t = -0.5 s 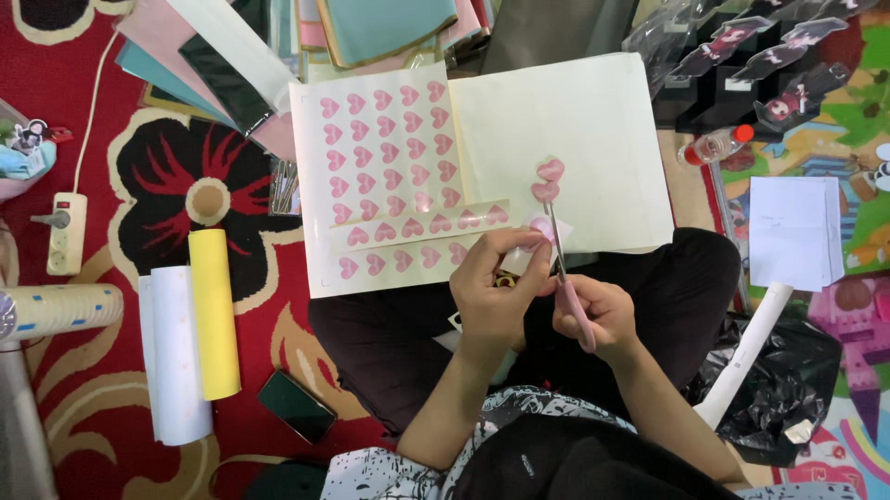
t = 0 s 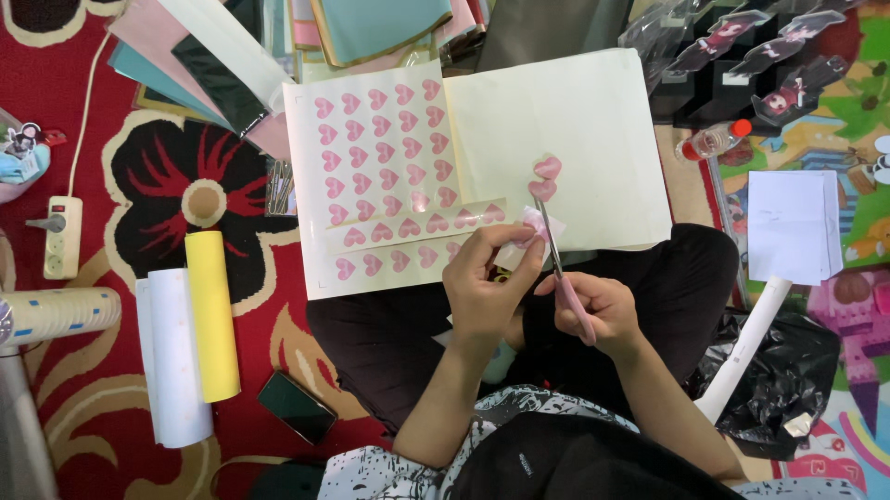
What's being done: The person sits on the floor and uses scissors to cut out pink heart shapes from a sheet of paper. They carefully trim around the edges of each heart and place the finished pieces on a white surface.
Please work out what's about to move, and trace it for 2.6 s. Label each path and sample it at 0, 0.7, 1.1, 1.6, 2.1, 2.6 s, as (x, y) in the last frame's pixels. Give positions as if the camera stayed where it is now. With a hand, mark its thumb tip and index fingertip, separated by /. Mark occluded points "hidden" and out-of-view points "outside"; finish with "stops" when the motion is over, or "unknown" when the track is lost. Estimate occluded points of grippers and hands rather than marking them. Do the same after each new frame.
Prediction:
left hand: (542, 244)/(526, 237) (541, 243)/(528, 233) (539, 243)/(525, 233) (556, 261)/(541, 242) stops

